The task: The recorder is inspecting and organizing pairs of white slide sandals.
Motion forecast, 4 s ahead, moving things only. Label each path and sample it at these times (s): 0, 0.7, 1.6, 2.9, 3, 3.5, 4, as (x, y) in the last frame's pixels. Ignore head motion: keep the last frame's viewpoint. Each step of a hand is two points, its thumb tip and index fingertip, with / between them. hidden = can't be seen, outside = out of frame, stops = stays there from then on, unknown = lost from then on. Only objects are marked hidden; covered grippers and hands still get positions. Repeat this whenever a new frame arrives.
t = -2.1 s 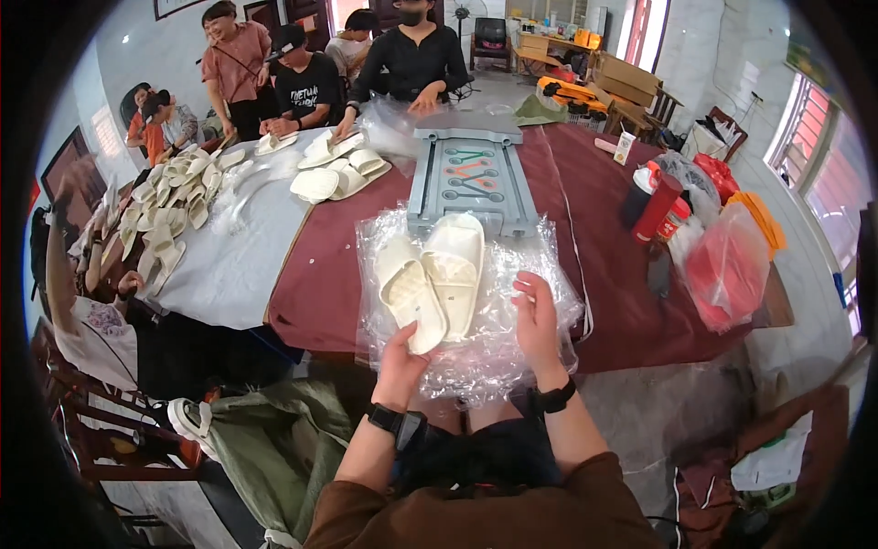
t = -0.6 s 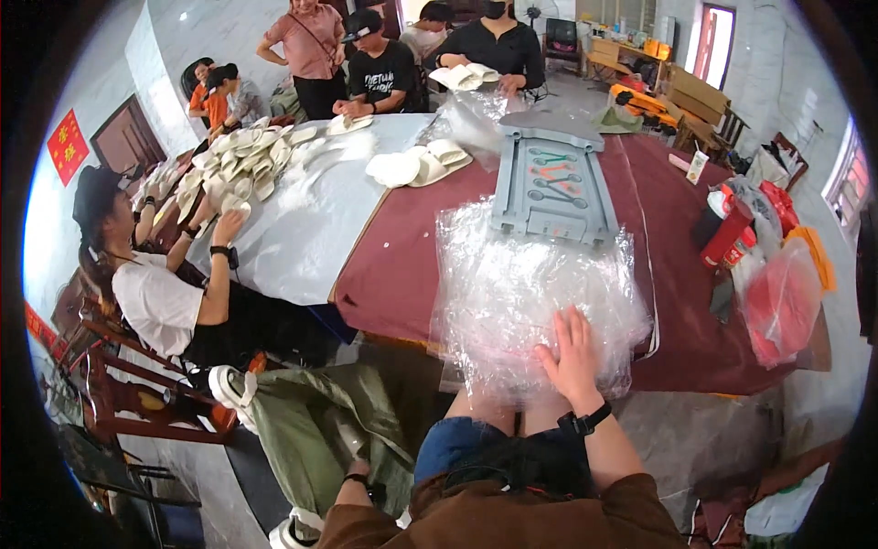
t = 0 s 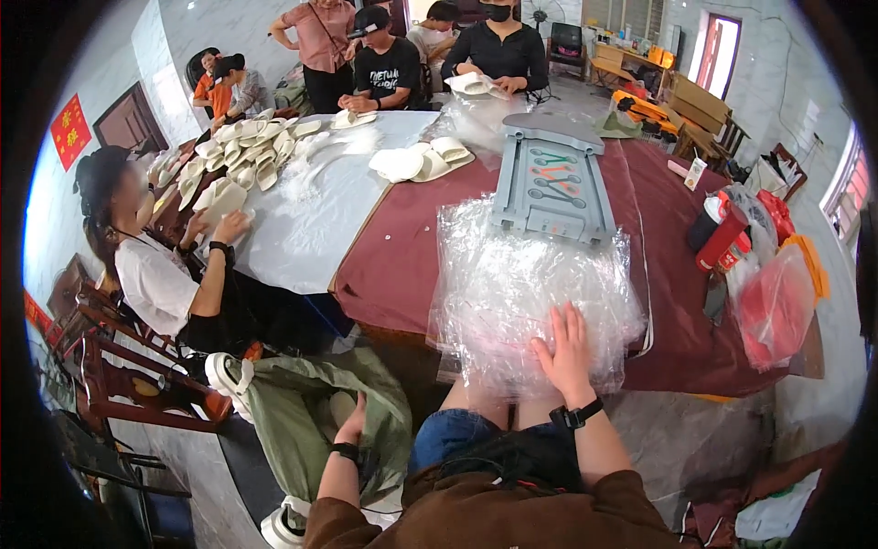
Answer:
pair of white slide sandals: (397, 163) (397, 163) (393, 164) (549, 291) (551, 295) (547, 301) (552, 270)
left hand: (349, 405)/(345, 383) (387, 404)/(385, 394) (415, 202)/(409, 180) (526, 215)/(516, 202) (511, 242)/(493, 225) (497, 294)/(483, 268) (515, 205)/(504, 202)

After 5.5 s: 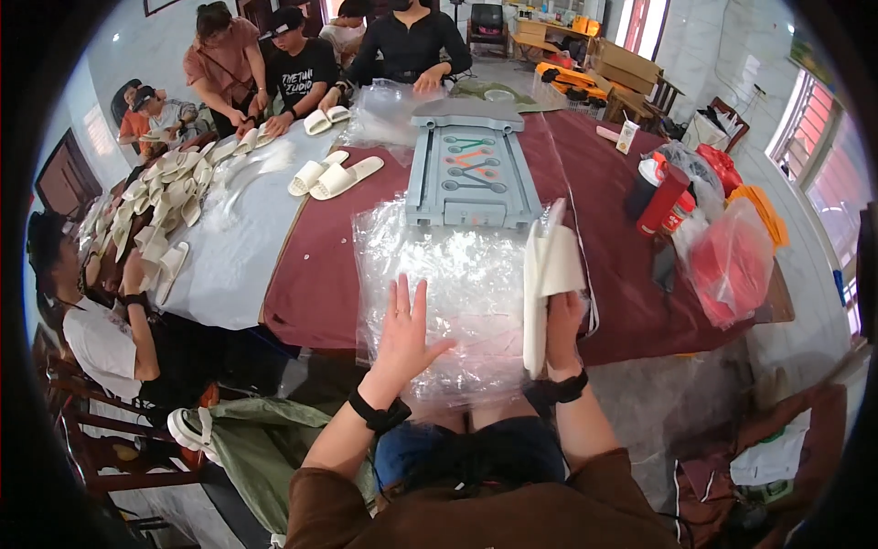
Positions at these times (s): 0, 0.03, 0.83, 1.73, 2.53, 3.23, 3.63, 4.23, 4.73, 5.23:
pair of white slide sandals: (551, 281) (557, 283) (519, 318) (490, 373) (489, 345) (478, 291) (467, 314) (482, 285) (465, 286) (463, 289)
clear plastic bag: hidden hidden (457, 308) (467, 307) (475, 317) (467, 287) (460, 290) (469, 315) (465, 313) (466, 321)
left hand: (449, 339)/(427, 284) (453, 339)/(437, 283) (439, 311)/(437, 303) (449, 330)/(457, 314) (490, 378)/(522, 352) (487, 391)/(507, 365) (440, 327)/(423, 291) (446, 412)/(472, 379) (411, 383)/(450, 366) (372, 379)/(373, 355)
right hand: (557, 280)/(541, 276) (562, 281)/(546, 276) (532, 317)/(523, 308) (511, 378)/(506, 361) (498, 358)/(506, 354) (483, 321)/(494, 321) (482, 321)/(492, 323) (486, 291)/(497, 289) (468, 354)/(463, 325) (533, 411)/(516, 402)

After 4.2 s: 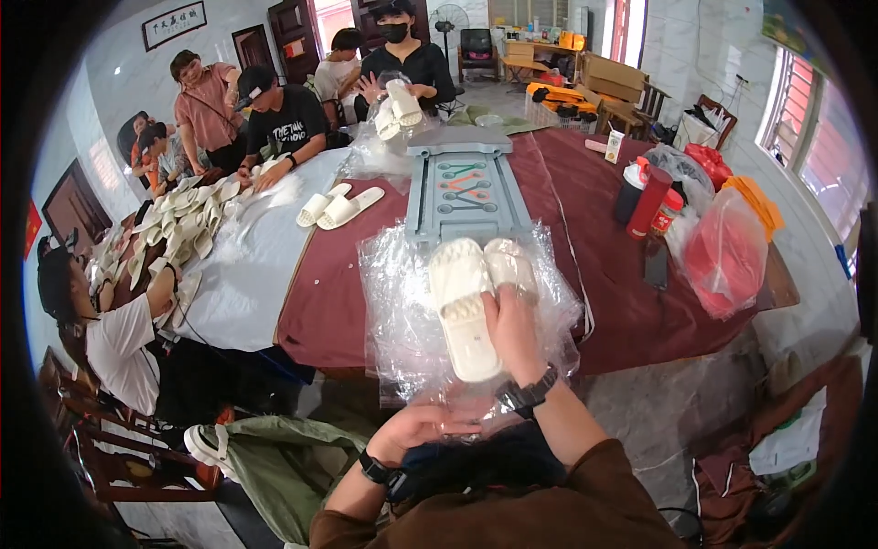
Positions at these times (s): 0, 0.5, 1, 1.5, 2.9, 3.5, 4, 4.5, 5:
pair of white slide sandals: (477, 295) (462, 298) (460, 300) (460, 300) (461, 315) (458, 311) (458, 310) (461, 304) (465, 303)
left hand: (450, 415)/(474, 384) (416, 389)/(453, 373) (380, 388)/(380, 365) (396, 392)/(408, 368) (392, 360)/(397, 369) (402, 343)/(400, 359) (406, 340)/(410, 335) (426, 314)/(430, 317) (461, 333)/(446, 315)
right hand: (482, 301)/(492, 299) (470, 362)/(464, 335) (530, 406)/(514, 399) (546, 354)/(530, 336) (538, 338)/(536, 339) (480, 348)/(468, 328) (480, 339)/(475, 312) (484, 342)/(481, 312) (488, 341)/(485, 312)

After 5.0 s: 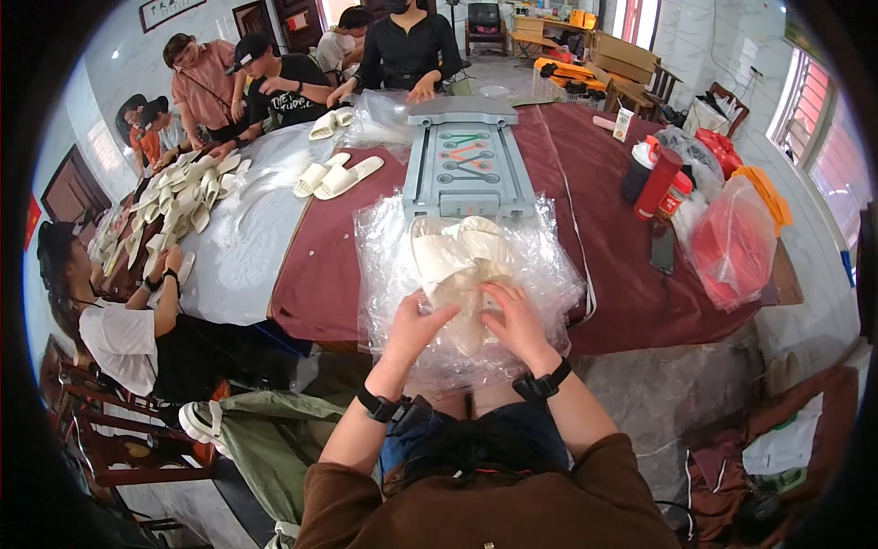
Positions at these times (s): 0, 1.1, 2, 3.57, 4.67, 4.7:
pair of white slide sandals: (462, 277) (410, 284) (284, 445) hidden hidden hidden
clear plastic bag: (462, 284) (407, 291) (291, 455) hidden hidden hidden
left hand: (457, 308)/(442, 289) (403, 319)/(413, 305) (287, 461)/(284, 468) (289, 383)/(284, 388) (328, 179)/(323, 186) (328, 179)/(325, 186)
right hand: (485, 318)/(483, 287) (479, 294)/(486, 270) (483, 315)/(492, 286) (481, 320)/(492, 289) (485, 341)/(494, 303) (485, 341)/(493, 303)

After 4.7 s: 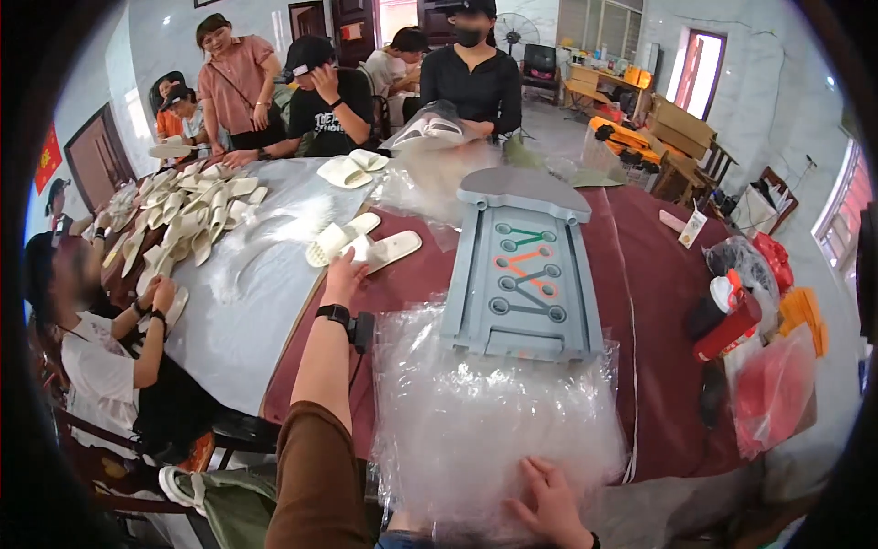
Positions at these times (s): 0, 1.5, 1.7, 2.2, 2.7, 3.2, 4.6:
pair of white slide sandals: (362, 246) (532, 390) stops
black smartphone: (713, 397) (713, 397) (713, 397) (713, 397) (713, 397) (713, 397) (694, 386)
left hand: (350, 245)/(346, 248) (384, 427)/(386, 411) (346, 484)/(353, 494) (365, 531)/(376, 540) (383, 511)/(397, 515) (369, 514)/(372, 518) (393, 496)/(389, 476)
right hand: (508, 502)/(526, 463) (605, 516)/(603, 509) (594, 522)/(594, 518) outside (563, 525)/(564, 524) (573, 523)/(575, 520) (680, 395)/(706, 394)

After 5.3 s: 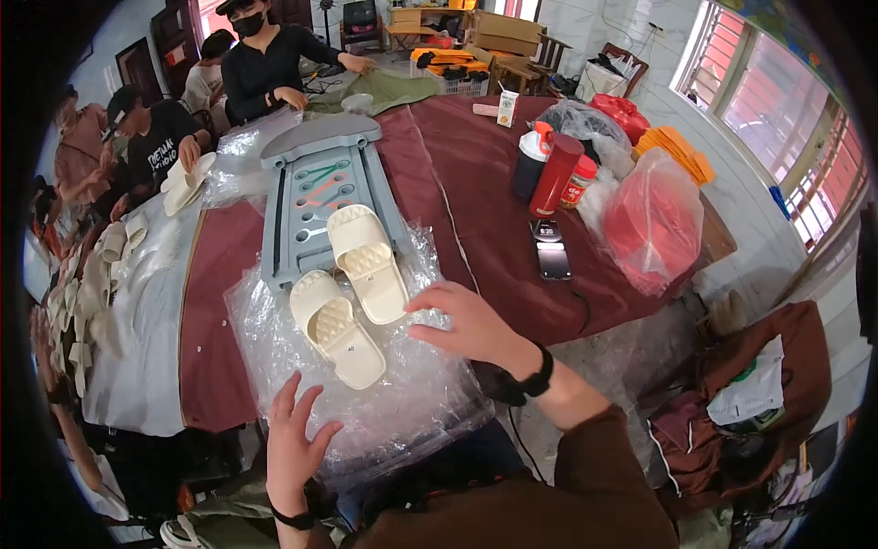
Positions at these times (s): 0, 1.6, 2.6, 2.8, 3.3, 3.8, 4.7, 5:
pair of white slide sandals: (354, 296) (350, 336) (380, 318) (432, 328) (442, 464) (430, 441) (435, 412) (387, 371)
clear plastic bag: (359, 357) (359, 357) (359, 357) (359, 357) (355, 359) (350, 366) (353, 370) (353, 374)
left hand: (338, 428)/(314, 395) (322, 350)/(290, 330) (368, 416)/(347, 368) (375, 407)/(373, 371) (377, 384)/(385, 372) (371, 392)/(367, 347) (396, 409)/(408, 369) (423, 441)/(433, 401)
right hand: (416, 334)/(415, 311) (382, 349)/(384, 310) (397, 310)/(402, 316) (447, 319)/(439, 320) (470, 443)/(454, 428) (450, 449)/(456, 433) (431, 396)/(445, 390) (399, 369)/(400, 366)

